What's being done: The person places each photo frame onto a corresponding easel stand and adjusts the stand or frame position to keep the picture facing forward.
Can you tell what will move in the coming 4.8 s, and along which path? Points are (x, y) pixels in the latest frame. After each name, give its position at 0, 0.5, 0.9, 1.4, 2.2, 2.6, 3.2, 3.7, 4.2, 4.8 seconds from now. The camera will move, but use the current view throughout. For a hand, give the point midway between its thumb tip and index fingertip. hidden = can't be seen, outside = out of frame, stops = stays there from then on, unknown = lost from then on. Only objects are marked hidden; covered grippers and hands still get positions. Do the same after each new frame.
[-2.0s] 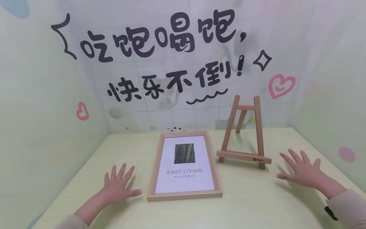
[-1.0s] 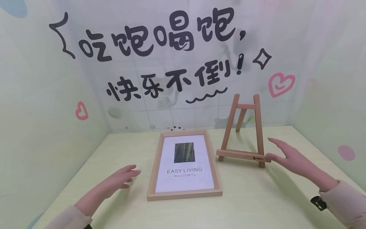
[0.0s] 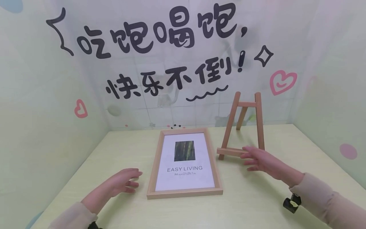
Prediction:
left hand: (134, 173) (137, 172) (139, 174) (143, 176) (149, 178) (149, 179) (149, 178) (147, 175) (147, 177) (144, 178)
right hand: (239, 148) (229, 154) (222, 158) (216, 160) (216, 162) (216, 162) (215, 163) (215, 167) (214, 170) (213, 172)

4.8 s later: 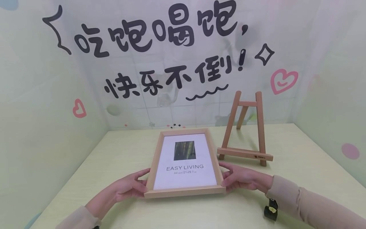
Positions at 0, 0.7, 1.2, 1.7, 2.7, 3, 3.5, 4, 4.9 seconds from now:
wooden photo frame with Easy Living print: (185, 160) (186, 162) (185, 159) (185, 156) (186, 140) (188, 135) (189, 129) (192, 120) (202, 105)
left hand: (144, 179) (146, 181) (146, 180) (147, 179) (149, 170) (152, 166) (154, 162) (157, 153) (166, 137)
right hand: (214, 173) (216, 174) (216, 173) (216, 171) (219, 161) (219, 157) (221, 153) (223, 146) (230, 134)

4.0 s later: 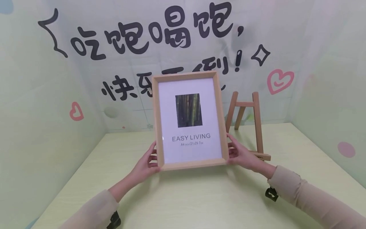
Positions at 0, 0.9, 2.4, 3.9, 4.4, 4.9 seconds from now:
wooden photo frame with Easy Living print: (190, 121) (199, 105) (214, 105) (223, 105) (227, 105) (232, 105)
left hand: (155, 154) (164, 138) (178, 134) (185, 134) (189, 135) (193, 135)
right hand: (220, 147) (228, 135) (240, 135) (247, 136) (251, 136) (257, 135)

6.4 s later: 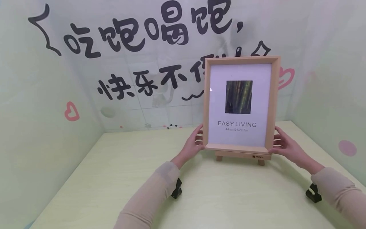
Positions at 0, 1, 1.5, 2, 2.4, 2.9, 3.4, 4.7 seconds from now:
left hand: (199, 135) (204, 135) (204, 136) (204, 136) (205, 135) stops

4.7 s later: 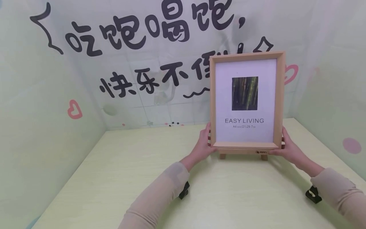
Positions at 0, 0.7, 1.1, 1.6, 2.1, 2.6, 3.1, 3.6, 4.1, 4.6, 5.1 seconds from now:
wooden photo frame with Easy Living print: (245, 102) (246, 102) (245, 102) (245, 101) (245, 101) (236, 102) (230, 102) (224, 102) (217, 103) (211, 103) (205, 103)
small wooden easel stand: (246, 151) (246, 152) (246, 152) (246, 152) (245, 151) (237, 151) (231, 152) (225, 152) (219, 152) (215, 152) (209, 151)
left hand: (209, 134) (210, 134) (209, 134) (210, 134) (209, 134) (202, 134) (196, 135) (190, 135) (184, 136) (179, 137) (174, 137)
right hand: (268, 137) (267, 137) (267, 137) (267, 137) (267, 137) (259, 136) (253, 136) (246, 136) (240, 136) (235, 135) (229, 135)

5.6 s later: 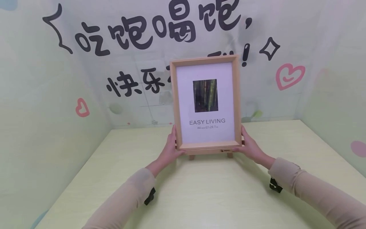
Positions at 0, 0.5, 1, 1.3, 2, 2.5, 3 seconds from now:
wooden photo frame with Easy Living print: (206, 104) (202, 104) (200, 104) stops
right hand: (230, 135) (226, 135) (224, 135) stops

